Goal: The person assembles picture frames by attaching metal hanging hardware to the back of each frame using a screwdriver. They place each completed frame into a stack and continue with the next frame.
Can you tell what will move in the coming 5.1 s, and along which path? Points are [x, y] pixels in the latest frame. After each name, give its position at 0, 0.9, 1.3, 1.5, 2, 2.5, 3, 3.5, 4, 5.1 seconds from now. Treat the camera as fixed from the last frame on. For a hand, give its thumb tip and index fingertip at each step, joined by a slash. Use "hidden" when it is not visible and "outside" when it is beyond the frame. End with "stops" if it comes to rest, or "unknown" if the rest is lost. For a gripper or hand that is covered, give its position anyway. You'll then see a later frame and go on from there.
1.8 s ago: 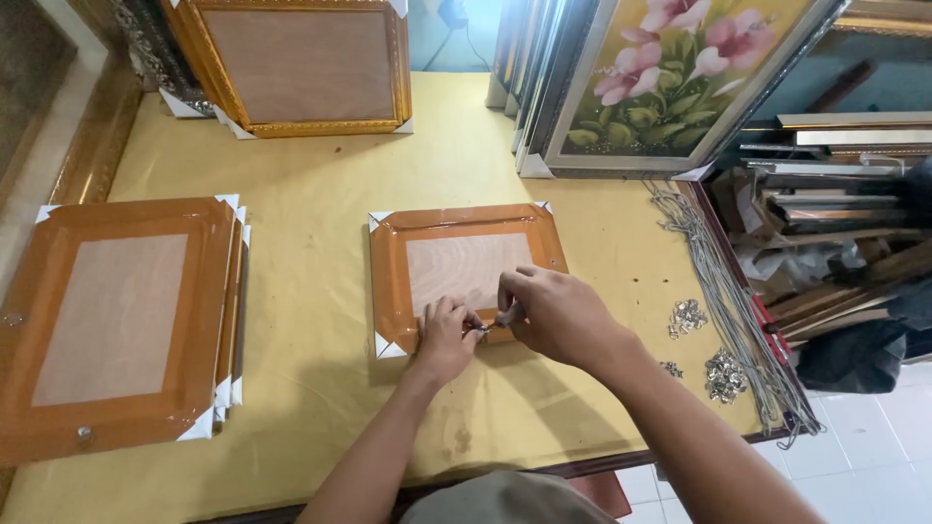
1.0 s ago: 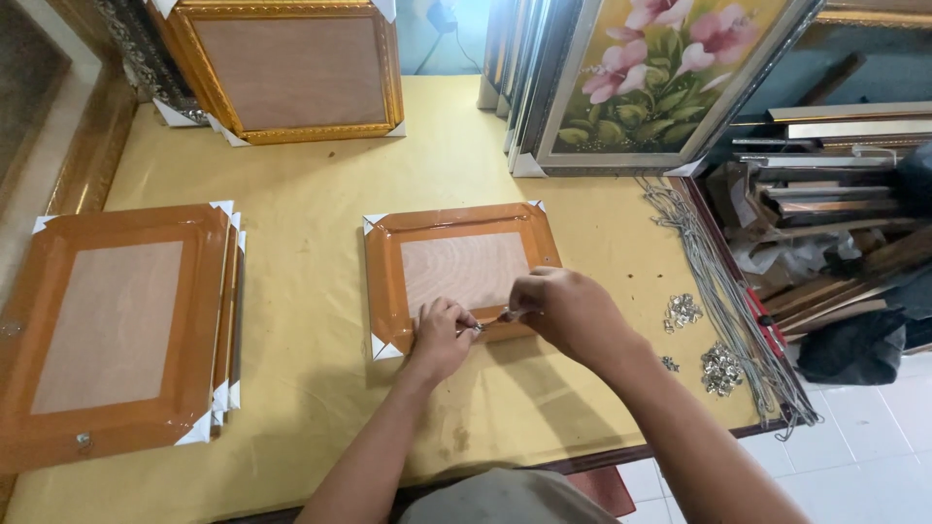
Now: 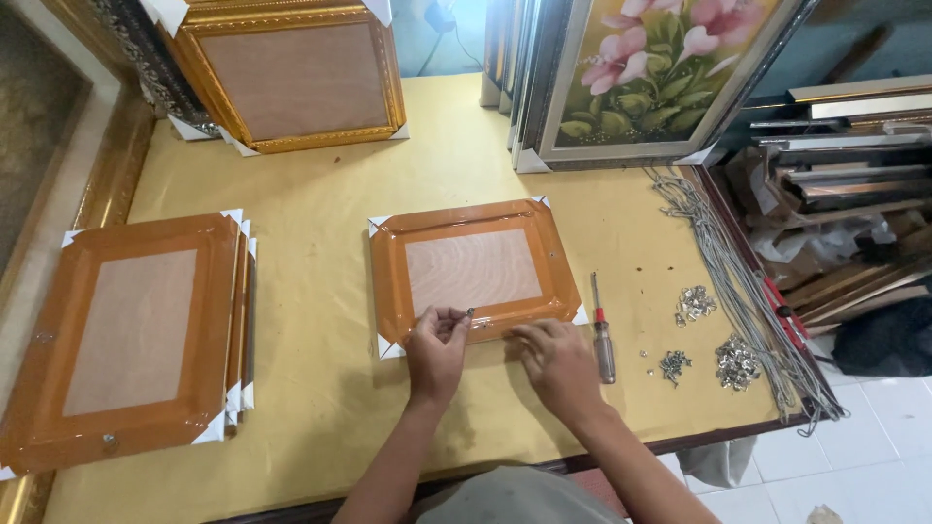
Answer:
small metal hanger: [470, 311] [463, 312] [462, 307] [462, 309] [465, 312] [493, 351] [499, 369] [609, 377] [676, 337] [711, 329]
left hand: [465, 322]/[462, 315] [456, 317]/[455, 311] [453, 316]/[452, 309] [455, 316]/[452, 310] [459, 321]/[456, 313] [489, 362]/[488, 359] [515, 371]/[515, 375] [650, 378]/[652, 374] [734, 334]/[732, 327] [408, 345]/[389, 328]
right hand: [521, 348]/[511, 334] [514, 329]/[507, 331] [504, 328]/[502, 336] [503, 327]/[501, 336] [498, 343]/[488, 352] [500, 357]/[491, 347] [585, 344]/[577, 342] [724, 378]/[713, 363] [750, 380]/[747, 365] [568, 296]/[559, 279]

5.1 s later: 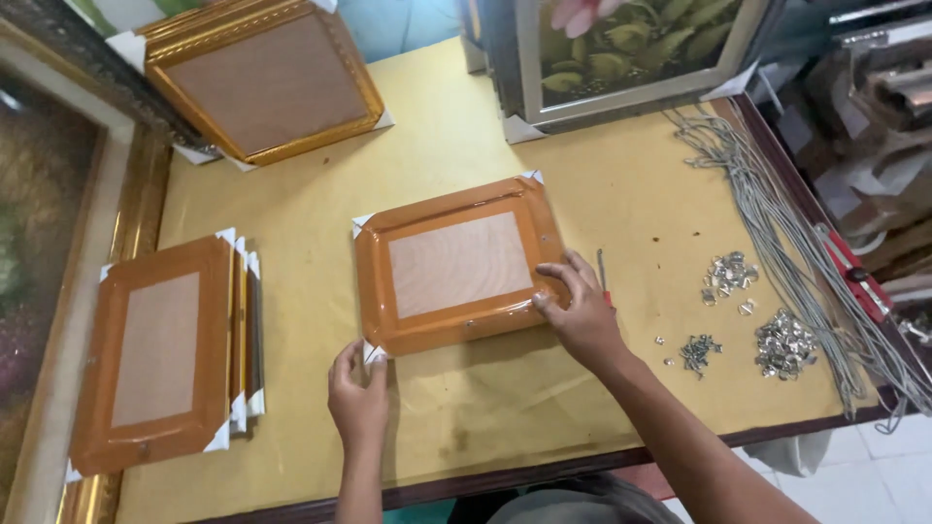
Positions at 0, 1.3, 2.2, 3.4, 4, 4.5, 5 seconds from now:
gold picture frame with brown taped back: [459, 265] [429, 306] [228, 93] [248, 104] stops
gold picture frame with brown taped back: [156, 349] [156, 349] [156, 349] [156, 349] [156, 349] [144, 360] [194, 320]
small metal hanger: [147, 448] [147, 448] [147, 448] [147, 448] [147, 448] [147, 448] [289, 398]
left hand: [377, 360]/[362, 342] [331, 385]/[325, 368] [134, 164]/[130, 163] [109, 89]/[115, 107] [63, 489]/[29, 502] [53, 508]/[66, 498] [138, 450]/[75, 438]
right hand: [540, 296]/[536, 274] [514, 296]/[515, 290] [292, 116]/[303, 111] [288, 14]/outside [172, 362]/[192, 342] [141, 409]/[153, 412] [273, 352]/[284, 335]

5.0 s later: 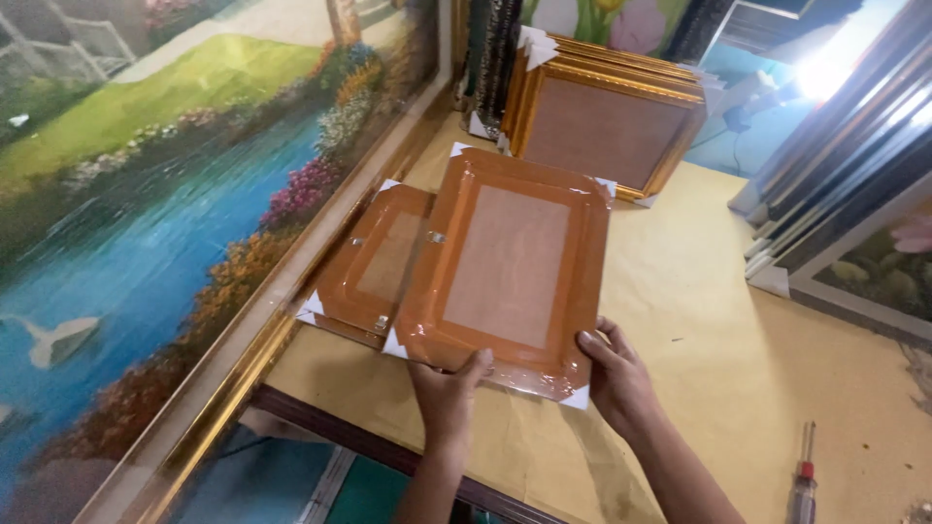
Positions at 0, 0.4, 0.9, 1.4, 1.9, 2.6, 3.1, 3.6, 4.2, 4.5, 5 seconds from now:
gold picture frame with brown taped back: [507, 268] [677, 331] [718, 366] [730, 373] stops
screwdriver with clear and red handle: [805, 480] [805, 480] [805, 480] [865, 495] [876, 478] [819, 441] [802, 447] [777, 441] [784, 436] [763, 442] [783, 446]
small metal hanger: [512, 372] [638, 405] [689, 445] [696, 450] stops
left hand: [488, 351]/[418, 305] [648, 389]/[615, 359] [656, 444]/[658, 464] [700, 477]/[722, 456] [693, 466]/[720, 460] [701, 470]/[724, 460] [700, 471]/[726, 463] [699, 471]/[722, 462] [702, 475]/[724, 464] [700, 476]/[721, 466] [695, 479]/[721, 464]
right hand: [582, 337]/[590, 328] [745, 417]/[748, 410] [809, 443]/[803, 429] outside/[834, 498] [889, 504]/[915, 497] [828, 445]/[855, 427] [802, 450]/[827, 433] [775, 424]/[814, 448] [807, 474]/[776, 368] [778, 403]/[801, 432] [823, 455]/[757, 421]

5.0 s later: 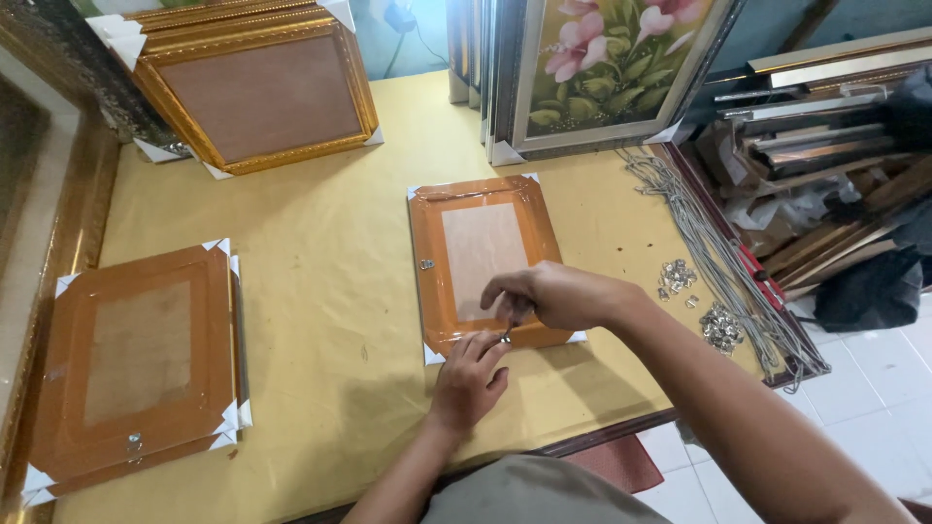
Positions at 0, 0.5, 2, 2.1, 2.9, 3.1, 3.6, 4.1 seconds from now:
right hand: [540, 305]/[487, 309] [512, 303]/[510, 267] [515, 303]/[520, 285] [508, 299]/[508, 273] [517, 312]/[509, 277] [533, 307]/[496, 307] [522, 308]/[512, 274] [505, 305]/[533, 280]

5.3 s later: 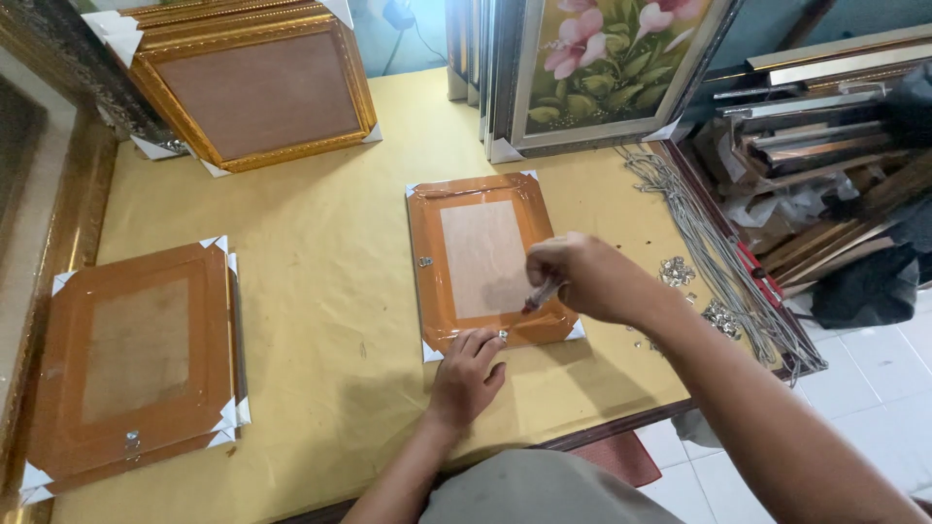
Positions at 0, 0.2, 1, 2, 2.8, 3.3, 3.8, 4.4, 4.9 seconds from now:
screwdriver with clear and red handle: [536, 300] [565, 253] [591, 287] stops
small metal hanger: [502, 335] [502, 335] hidden hidden hidden hidden [497, 318] [594, 328] hidden
left hand: [500, 365]/[503, 345] [501, 362]/[500, 347] [499, 337]/[498, 326] [498, 336]/[496, 335] [504, 328]/[493, 328] [497, 337]/[495, 334] [491, 311]/[488, 313] [592, 333]/[587, 332] [673, 331]/[674, 316]
right hand: [567, 288]/[538, 271] [590, 275]/[601, 260] [594, 315]/[610, 316] [582, 309]/[590, 293] [530, 330]/[528, 322] [520, 335]/[519, 328] [511, 328]/[509, 326] [685, 324]/[686, 322] [742, 315]/[740, 311]

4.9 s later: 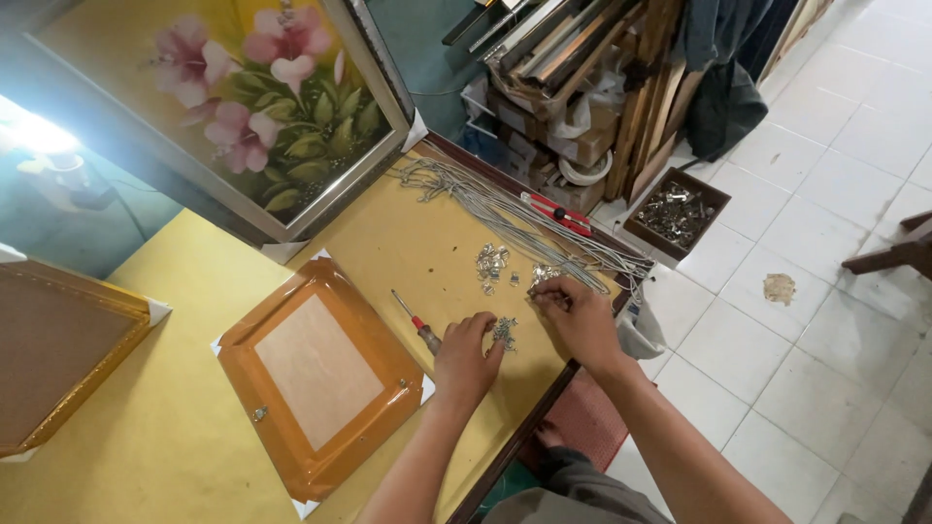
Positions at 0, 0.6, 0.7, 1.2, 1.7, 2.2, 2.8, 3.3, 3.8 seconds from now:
gold picture frame with brown taped back: [319, 374] [319, 374] [319, 374] [319, 374] [294, 386] [248, 410] [271, 426] [243, 423] [204, 455]
screwdriver with clear and red handle: [422, 329] [422, 329] [422, 329] [422, 329] [422, 329] [421, 337] [367, 328] [343, 396] [310, 406]
left hand: [500, 341]/[496, 324] [423, 373]/[408, 349] [372, 403]/[358, 381] [327, 488]/[290, 466] [309, 502]/[269, 487] [288, 506]/[248, 501] [296, 512]/[252, 443] [314, 467]/[257, 463] [344, 489]/[301, 460]
right hand: [535, 299]/[535, 293] [502, 259]/[490, 255] [469, 276]/[463, 269] [413, 358]/[397, 344] [370, 390]/[380, 392] [407, 399]/[399, 372] [354, 377]/[369, 350] [305, 430]/[313, 408] [253, 454]/[257, 429]

